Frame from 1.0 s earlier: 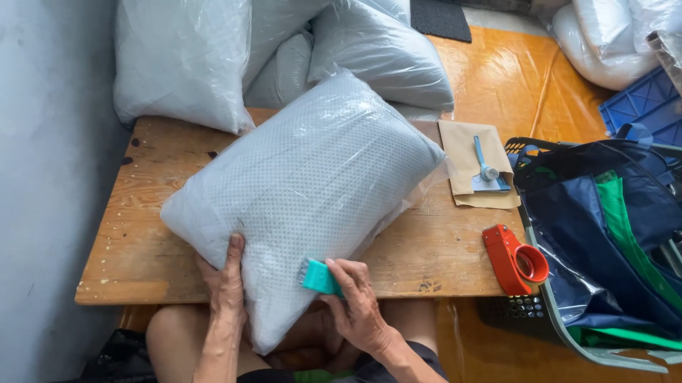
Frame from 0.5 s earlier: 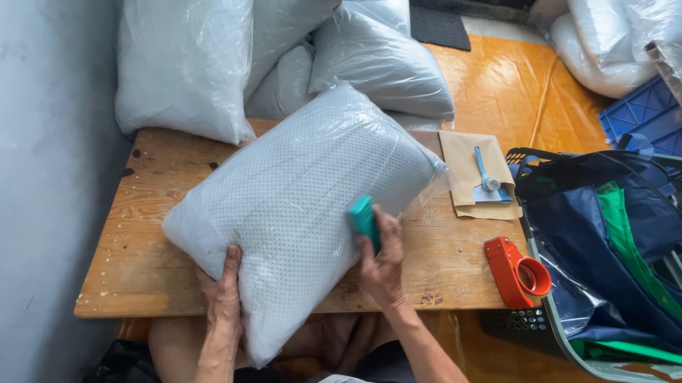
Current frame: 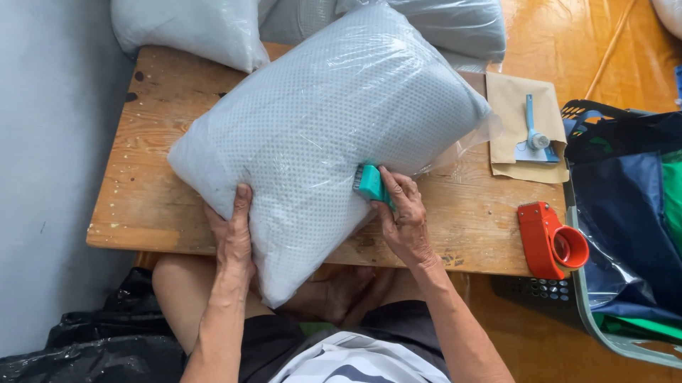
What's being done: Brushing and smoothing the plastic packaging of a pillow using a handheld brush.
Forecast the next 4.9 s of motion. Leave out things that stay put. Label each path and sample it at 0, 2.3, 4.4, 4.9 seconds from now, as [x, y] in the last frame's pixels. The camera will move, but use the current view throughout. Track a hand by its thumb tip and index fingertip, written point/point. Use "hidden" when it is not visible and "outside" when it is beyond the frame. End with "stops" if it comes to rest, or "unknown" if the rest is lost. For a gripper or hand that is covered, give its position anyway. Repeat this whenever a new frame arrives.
teal handheld brush: [373, 183] [466, 136] [471, 129] [357, 256]
left hand: [249, 163]/[205, 176] [203, 274]/[221, 275] [258, 214]/[202, 204] [278, 208]/[225, 203]
right hand: [373, 199]/[380, 166] [456, 144]/[487, 122] [460, 133]/[496, 113] [377, 258]/[367, 243]

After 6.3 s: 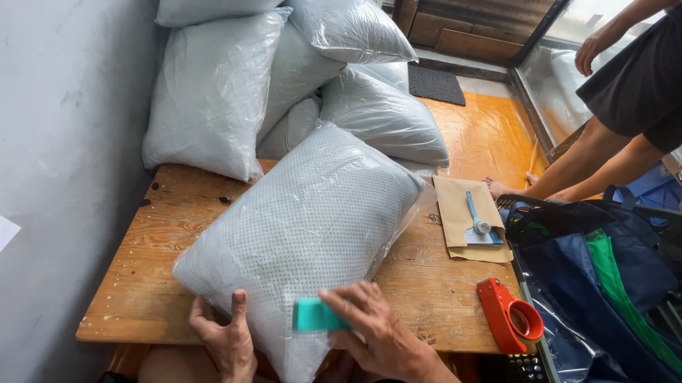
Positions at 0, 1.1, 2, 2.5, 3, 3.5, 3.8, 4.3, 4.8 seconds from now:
plastic-wrapped dotted white pillow: [307, 239] [304, 234] [301, 235] [311, 240] [316, 232] [312, 240] [323, 234] [310, 236] [309, 241]
teal handheld brush: [320, 315] [312, 213] [335, 141] [245, 190] [202, 258] [279, 155] [270, 191] [249, 284] [339, 267]
left hand: [239, 292]/[201, 299] [288, 308]/[202, 283] [287, 323]/[205, 286] [296, 320]/[211, 289] [300, 329]/[222, 298] [300, 327]/[225, 295] [298, 327]/[226, 299] [230, 339]/[210, 293] [256, 303]/[208, 282]
right hand: [331, 328]/[323, 292] [321, 229]/[323, 204] [335, 147]/[342, 134] [266, 199]/[254, 188] [206, 265]/[209, 260] [295, 150]/[293, 164] [222, 245]/[224, 249] [268, 286]/[246, 276] [349, 282]/[345, 251]

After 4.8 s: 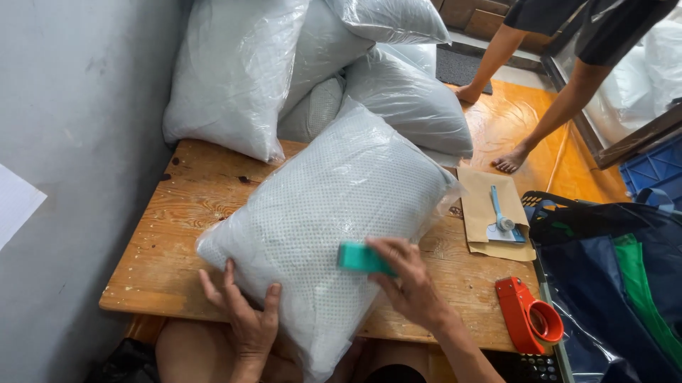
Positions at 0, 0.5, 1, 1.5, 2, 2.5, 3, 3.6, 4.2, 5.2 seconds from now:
plastic-wrapped dotted white pillow: [330, 229] [335, 229] [340, 230] [339, 227] [332, 223] [334, 224] [337, 216] [338, 216] [340, 220] [343, 223]
teal handheld brush: [363, 259] [366, 311] [320, 367] [387, 260] [405, 321] [420, 261] [399, 284] [412, 293] [407, 223] [357, 260]
left hand: [277, 288]/[230, 263] [284, 270]/[244, 223] [273, 268]/[237, 220] [279, 270]/[235, 230] [314, 306]/[252, 282] [314, 297]/[241, 258] [332, 305]/[259, 264] [331, 304]/[259, 264] [332, 305]/[260, 263] [303, 305]/[276, 273]
right hand: [372, 274]/[372, 243] [373, 324]/[378, 293] outside/[325, 355] [385, 275]/[393, 251] [404, 335]/[417, 309] [417, 271]/[434, 250] [399, 300]/[417, 276] [409, 307]/[428, 284] [410, 234]/[414, 211] [363, 279]/[375, 243]

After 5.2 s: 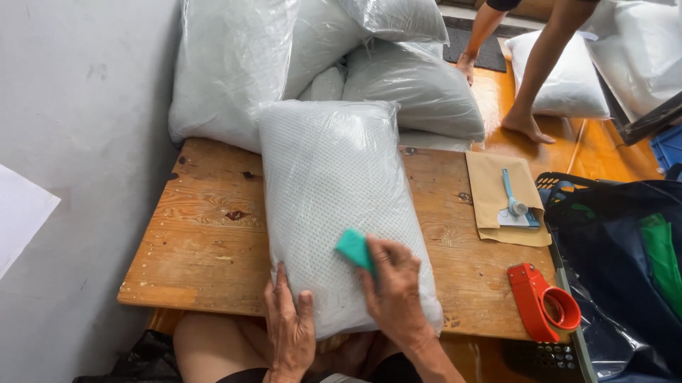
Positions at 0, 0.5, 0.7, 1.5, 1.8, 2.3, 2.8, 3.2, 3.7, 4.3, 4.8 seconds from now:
plastic-wrapped dotted white pillow: [343, 213] [340, 217] [344, 217] [344, 204] [343, 202] [343, 205] [342, 206] [340, 210] [332, 201] stops
teal handheld brush: [356, 250] [405, 161] [420, 224] [425, 292] [480, 270] [415, 308] [341, 361] [349, 233] [342, 285] [324, 364] [364, 347]
left hand: [305, 296]/[279, 265] [313, 295]/[273, 265] [313, 292]/[272, 265] [372, 269]/[353, 214] [372, 268]/[355, 215] [362, 264]/[356, 214] [342, 222]/[350, 204] [321, 166]/[356, 187] [362, 227]/[357, 189] [358, 226]/[354, 191] [358, 228]/[350, 193]
right hand: [364, 268]/[373, 233] [405, 171]/[406, 151] [421, 240]/[415, 212] [419, 307]/[428, 278] [474, 276]/[496, 259] [419, 323]/[429, 288] [357, 358]/[339, 348] [356, 248]/[350, 221] [340, 302]/[346, 273] [329, 374]/[325, 351] [369, 358]/[377, 332]

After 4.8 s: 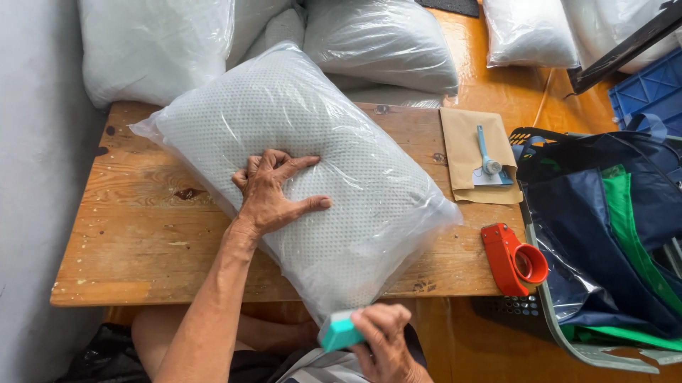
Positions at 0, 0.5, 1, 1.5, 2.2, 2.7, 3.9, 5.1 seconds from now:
teal handheld brush: [342, 332] [369, 305] [473, 209] [343, 334] [314, 276] [283, 256] [341, 343] [364, 290]
left hand: [329, 204]/[317, 164] [332, 205]/[316, 159] [332, 212]/[313, 164] [345, 194]/[327, 155] [309, 307]/[303, 266] [291, 270]/[271, 246] [339, 347]/[327, 327] [368, 319]/[328, 248]
right hand: [349, 342]/[355, 316] [360, 318]/[376, 290] [472, 206]/[479, 201] [349, 346]/[348, 320] [313, 292]/[328, 262] [360, 166]/[370, 133] [360, 163]/[371, 135] [381, 302]/[370, 285]

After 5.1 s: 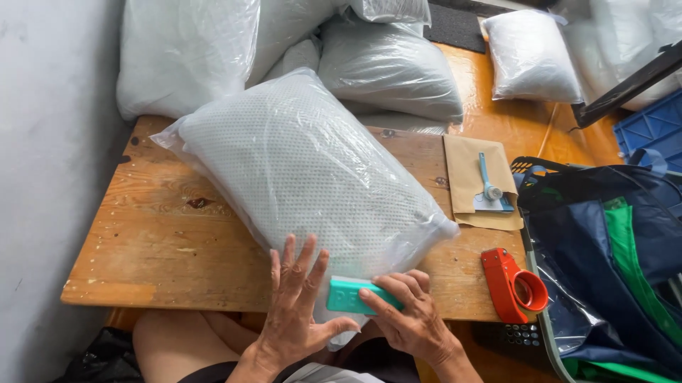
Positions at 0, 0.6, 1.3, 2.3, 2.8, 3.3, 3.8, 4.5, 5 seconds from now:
plastic-wrapped dotted white pillow: [307, 189] [303, 202] [262, 240] [279, 220] [292, 206] [295, 226] [275, 191] stops
teal handheld brush: [357, 297] [439, 233] [361, 190] [270, 204] [249, 201] [371, 47] [142, 262] [197, 310] [275, 231]
left hand: [360, 328]/[325, 254] [302, 308]/[295, 246] [266, 275]/[219, 216] unknown
right hand: [373, 311]/[363, 292] [441, 241]/[445, 226] [354, 209]/[370, 184] [286, 224]/[283, 180] [270, 221]/[265, 187] [370, 70]/[375, 38] [171, 273]/[137, 257] [226, 289]/[190, 304] [307, 251]/[281, 225]

